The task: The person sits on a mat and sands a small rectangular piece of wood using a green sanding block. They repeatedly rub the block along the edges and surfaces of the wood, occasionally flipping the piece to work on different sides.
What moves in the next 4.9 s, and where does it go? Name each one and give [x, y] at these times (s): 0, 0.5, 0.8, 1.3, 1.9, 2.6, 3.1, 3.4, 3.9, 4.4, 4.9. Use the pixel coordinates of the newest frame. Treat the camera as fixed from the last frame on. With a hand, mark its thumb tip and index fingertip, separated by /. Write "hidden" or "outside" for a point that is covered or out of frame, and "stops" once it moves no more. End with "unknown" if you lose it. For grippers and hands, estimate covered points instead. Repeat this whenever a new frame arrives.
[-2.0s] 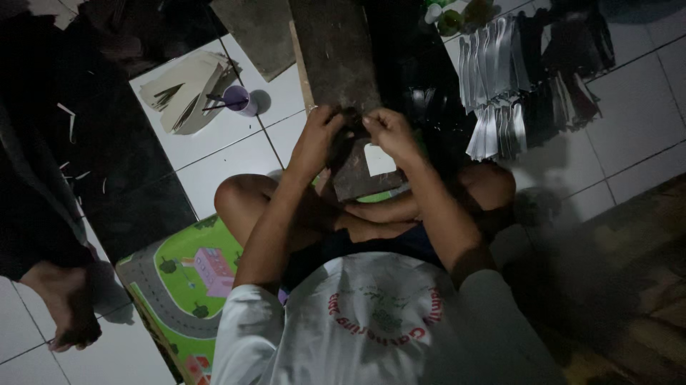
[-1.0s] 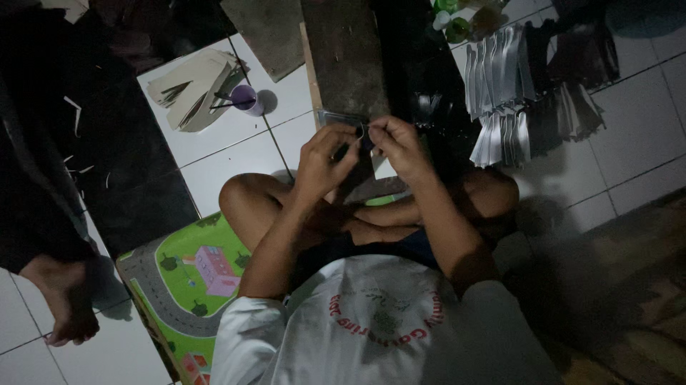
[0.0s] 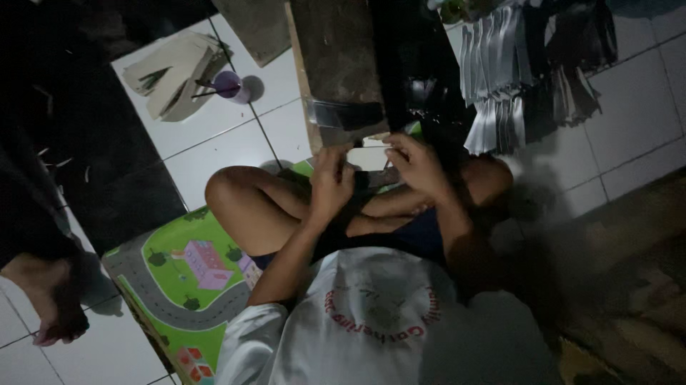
dark strip with cream backing: [368, 158] [380, 168] [381, 172] [389, 169] [393, 171] [401, 169] [399, 175] [400, 174] [401, 176] stops
left hand: [349, 164]/[349, 146] [373, 170]/[379, 155] [368, 180]/[380, 167] [381, 178]/[391, 162] [380, 175]/[384, 167] [387, 170]/[394, 163] [389, 166]/[385, 156] [389, 167]/[385, 155] [388, 167]/[381, 158] stops
right hand: [387, 152]/[384, 141] [394, 160]/[388, 153] [402, 169]/[390, 160] [398, 152]/[398, 152] [403, 143]/[398, 153] [414, 149]/[420, 137] [396, 164]/[399, 164] stops

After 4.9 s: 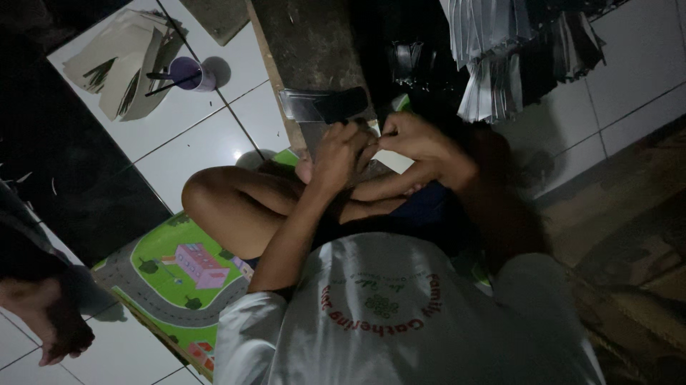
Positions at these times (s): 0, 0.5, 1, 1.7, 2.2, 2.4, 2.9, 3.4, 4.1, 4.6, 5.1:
dark strip with cream backing: [391, 159] [390, 159] [388, 160] [386, 159] [383, 160] [383, 161] [380, 162] [378, 163] [387, 164] [367, 148] [375, 141]
left hand: [374, 149]/[371, 141] [377, 149]/[370, 143] [376, 150]/[371, 142] [375, 150]/[373, 144] [376, 149]/[370, 144] [374, 150]/[371, 143] [379, 150]/[370, 144] [379, 149]/[372, 140] [386, 149]/[384, 140] [366, 144]/[357, 133] [369, 132]/[370, 125]
right hand: [381, 143]/[388, 141] [383, 141]/[389, 142] [382, 140]/[387, 143] [382, 138]/[389, 140] [382, 138]/[386, 139] [381, 139]/[388, 140] [381, 138]/[388, 139] [382, 140]/[386, 139] [399, 137]/[404, 142] [376, 116]/[382, 120] [385, 118]/[392, 117]

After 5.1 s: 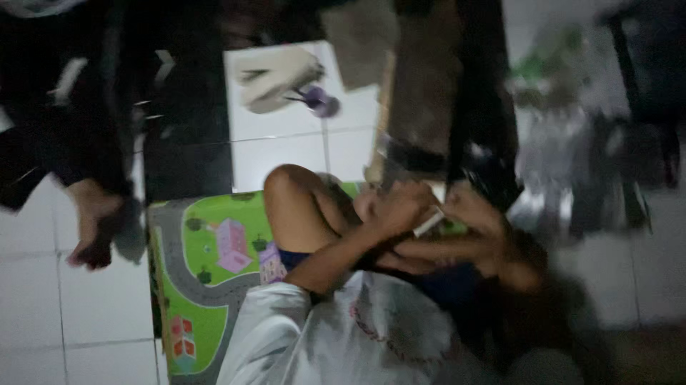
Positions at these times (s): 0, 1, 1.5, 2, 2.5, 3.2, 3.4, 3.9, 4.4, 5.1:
dark strip with cream backing: [430, 221] [448, 226] [449, 219] [452, 217] [450, 220] [448, 220] [447, 221] [449, 217] stops
left hand: [432, 210]/[435, 204] [440, 225]/[448, 217] [441, 218]/[444, 211] [450, 213]/[447, 207] [440, 219]/[443, 212] [438, 220]/[443, 209] [436, 219]/[442, 211] [440, 218]/[444, 208] [441, 218]/[448, 206] [447, 216]/[450, 207]
right hand: [444, 208]/[450, 211] [454, 215]/[462, 218] [497, 265]/[499, 258] [478, 266]/[483, 263] [471, 227]/[473, 219] [469, 220]/[477, 200] [465, 224]/[469, 204] [471, 222]/[478, 215] [476, 217]/[476, 216] [462, 223]/[465, 227]

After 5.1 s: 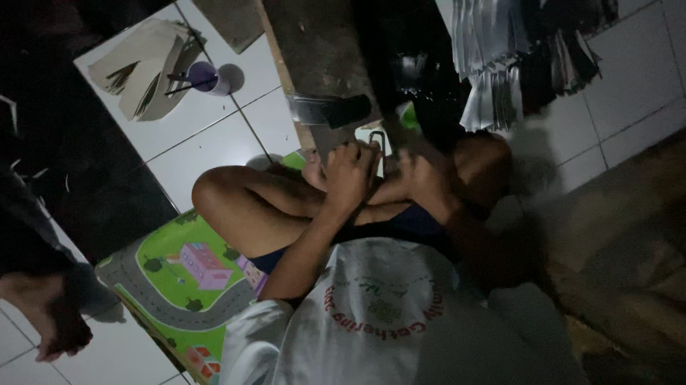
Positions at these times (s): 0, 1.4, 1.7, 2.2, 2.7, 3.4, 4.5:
dark strip with cream backing: [376, 153] [380, 155] [384, 159] [387, 161] [392, 152] [393, 162] hidden
dark strip with cream backing: [341, 111] [341, 111] [341, 111] [341, 111] [341, 111] [341, 111] [364, 107]
left hand: [375, 157]/[374, 146] [370, 163]/[373, 153] [371, 167]/[374, 160] [371, 174]/[374, 168] [378, 173]/[389, 153] [386, 155]/[389, 156] [342, 132]/[340, 90]
right hand: [395, 153]/[401, 155] [384, 133]/[383, 138] [389, 133]/[384, 143] [393, 130]/[389, 142] [398, 123]/[393, 127] [413, 144]/[394, 146] [420, 112]/[421, 107]

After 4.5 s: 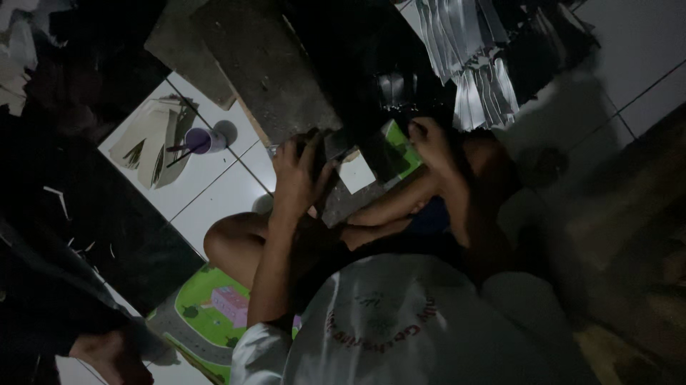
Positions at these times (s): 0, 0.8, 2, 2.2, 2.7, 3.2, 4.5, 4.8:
dark strip with cream backing: [334, 144] [354, 172] [366, 174] [368, 174] [372, 174] [380, 175] [375, 185] [377, 184]
left hand: [328, 165]/[317, 130] [356, 174]/[349, 154] [365, 178]/[366, 166] [366, 180]/[362, 172] stops
right hand: [410, 124]/[411, 119] [364, 160]/[363, 152] [371, 149]/[375, 151] [375, 148]/[373, 152] [384, 141]/[384, 144] [394, 144]/[397, 139] [375, 171]/[383, 169] [374, 169]/[382, 167]

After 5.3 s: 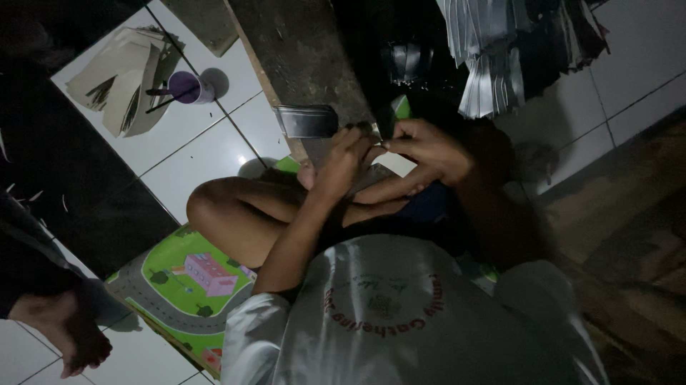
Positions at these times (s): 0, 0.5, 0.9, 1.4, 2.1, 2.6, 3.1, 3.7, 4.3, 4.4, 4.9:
dark strip with cream backing: [393, 163] [394, 163] [394, 164] [394, 163] [393, 162] [393, 162] [384, 166] [384, 167] [383, 167] [382, 166] [375, 169]

